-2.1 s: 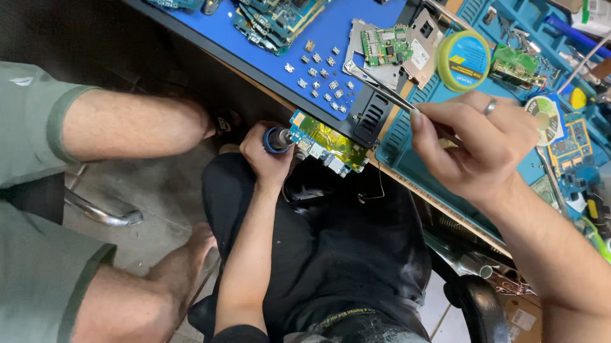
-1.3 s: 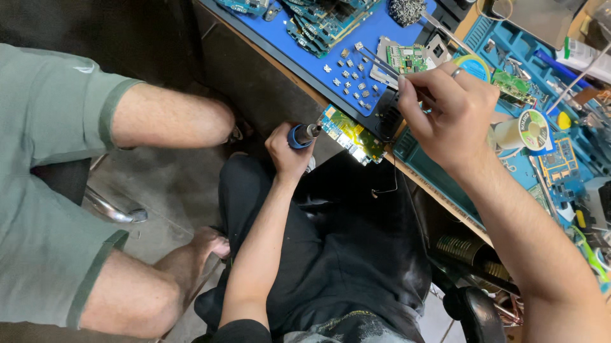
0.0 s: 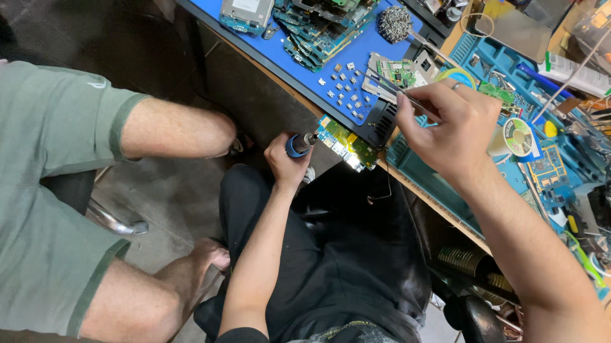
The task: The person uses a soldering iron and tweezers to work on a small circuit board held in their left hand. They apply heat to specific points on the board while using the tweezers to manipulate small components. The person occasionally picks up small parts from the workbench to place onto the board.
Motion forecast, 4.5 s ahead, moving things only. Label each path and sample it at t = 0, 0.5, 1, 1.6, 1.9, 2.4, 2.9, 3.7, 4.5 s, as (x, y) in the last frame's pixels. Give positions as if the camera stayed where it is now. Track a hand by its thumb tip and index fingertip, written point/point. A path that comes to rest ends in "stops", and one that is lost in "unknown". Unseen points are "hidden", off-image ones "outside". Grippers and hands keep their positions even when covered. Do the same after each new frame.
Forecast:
metal tweezers: (403, 95) (410, 137) (410, 169) (405, 167) (405, 166) (406, 163) (404, 151) stops
left hand: (311, 139)/(299, 140) (310, 145)/(300, 143) (322, 140)/(306, 146) stops
right hand: (405, 92)/(407, 104) (423, 146)/(422, 138) (413, 170)/(414, 164) (411, 170)/(414, 165) (409, 169)/(412, 164) (407, 164)/(407, 156) (411, 166)/(413, 147) stops

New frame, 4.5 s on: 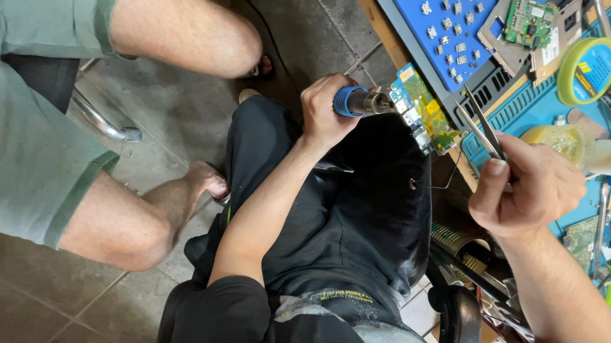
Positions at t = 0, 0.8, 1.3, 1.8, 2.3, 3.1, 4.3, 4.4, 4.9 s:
metal tweezers: (490, 141) (487, 144) (483, 144) (483, 144) (481, 145) (469, 141) stops
left hand: (378, 92)/(354, 95) (379, 91)/(353, 96) (381, 90)/(355, 96) (381, 92)/(356, 96) (381, 95)/(356, 95) (356, 95)/(353, 94) (361, 103)/(355, 97) (359, 98)/(352, 96) (364, 102)/(356, 95)
right hand: (498, 158)/(496, 136) (496, 158)/(493, 136) (494, 158)/(486, 137) (493, 158)/(486, 136) (491, 156)/(485, 138) (487, 158)/(479, 136) (485, 160)/(474, 135) stops

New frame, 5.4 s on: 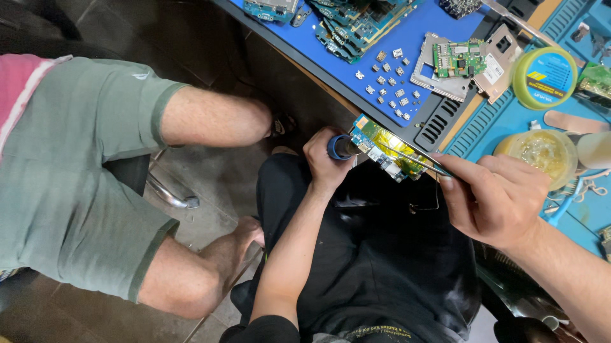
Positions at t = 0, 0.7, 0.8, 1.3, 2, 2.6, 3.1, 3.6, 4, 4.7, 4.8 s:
hot air gun with blue collar: (341, 147) (339, 147) (340, 147) (340, 147) (340, 148) (338, 150) (324, 149) (317, 138) (338, 143) (341, 148) (342, 149)
metal tweezers: (432, 166) (419, 160) (419, 160) (417, 158) (415, 159) (382, 250) (377, 277) outside outside (447, 174) (446, 177)
left hand: (355, 143)/(345, 140) (351, 145)/(343, 142) (350, 145)/(344, 141) (352, 144)/(344, 142) (352, 144)/(345, 142) (350, 137)/(343, 148) (348, 127)/(340, 130) (318, 122)/(322, 117) (352, 137)/(339, 145) (357, 142)/(345, 144) (354, 143)/(344, 146)
right hand: (449, 177)/(440, 157) (439, 167)/(432, 154) (439, 167)/(432, 154) (435, 164)/(430, 149) (432, 166)/(426, 149) (395, 256)/(400, 237) (389, 286)/(391, 268) outside outside/(581, 159) (452, 181)/(446, 162) (448, 182)/(441, 163)

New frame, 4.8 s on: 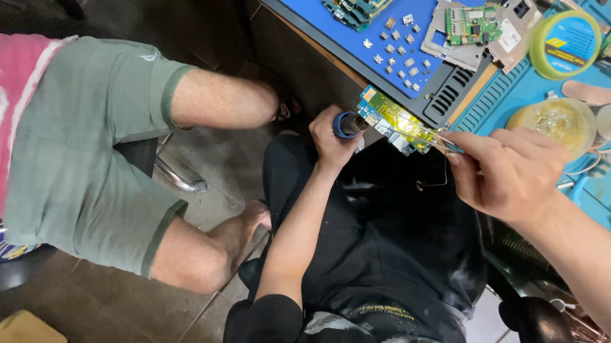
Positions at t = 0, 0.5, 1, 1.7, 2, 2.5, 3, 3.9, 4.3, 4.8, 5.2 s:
metal tweezers: (454, 148) (452, 145) (447, 142) (490, 124) (561, 130) (492, 166) (463, 155) (441, 163) (440, 153) (439, 149) (440, 147)
right hand: (456, 152)/(450, 134) (460, 150)/(455, 134) (459, 148)/(455, 136) (492, 150)/(477, 137) (577, 261)/(539, 132) (518, 169)/(461, 163) (451, 159)/(466, 164) (431, 168)/(439, 180) (432, 159)/(440, 161) (427, 157)/(427, 161) (429, 153)/(429, 157)

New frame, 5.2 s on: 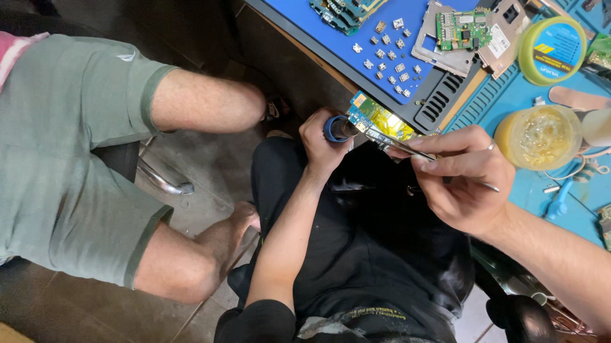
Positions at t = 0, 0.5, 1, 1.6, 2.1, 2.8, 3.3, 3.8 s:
metal tweezers: (428, 158) (431, 156) (425, 163) (428, 164) (434, 202) (360, 197) (369, 184) (370, 183)
right hand: (417, 164)/(417, 168) (422, 161)/(425, 165) (416, 168)/(425, 171) (421, 171)/(422, 174) (435, 215)/(428, 176) (362, 219)/(348, 213) (370, 203)/(354, 192) (371, 202)/(355, 191)

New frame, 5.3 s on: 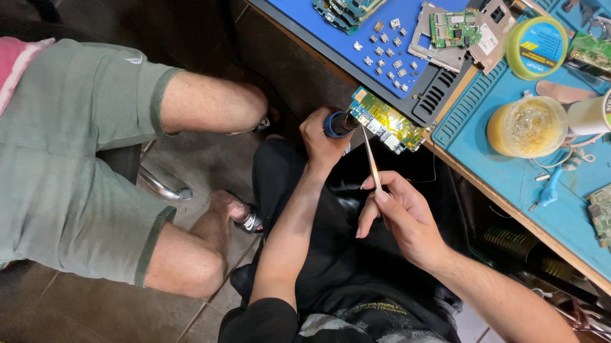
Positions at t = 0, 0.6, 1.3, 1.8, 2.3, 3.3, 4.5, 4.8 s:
metal tweezers: (376, 178) (378, 178) (378, 176) (385, 171) (404, 175) (489, 236) (501, 223) (519, 157)
small tarnished metal USB connector: (363, 120) (363, 120) (363, 120) (370, 113) (390, 117) (416, 206) (428, 191) (466, 105)
right hand: (376, 193)/(358, 187) (381, 193)/(363, 186) (380, 192)/(363, 184) (387, 190)/(368, 184) (406, 196)/(390, 184) (524, 238)/(514, 232) (527, 226)/(525, 220) (535, 171)/(531, 171)

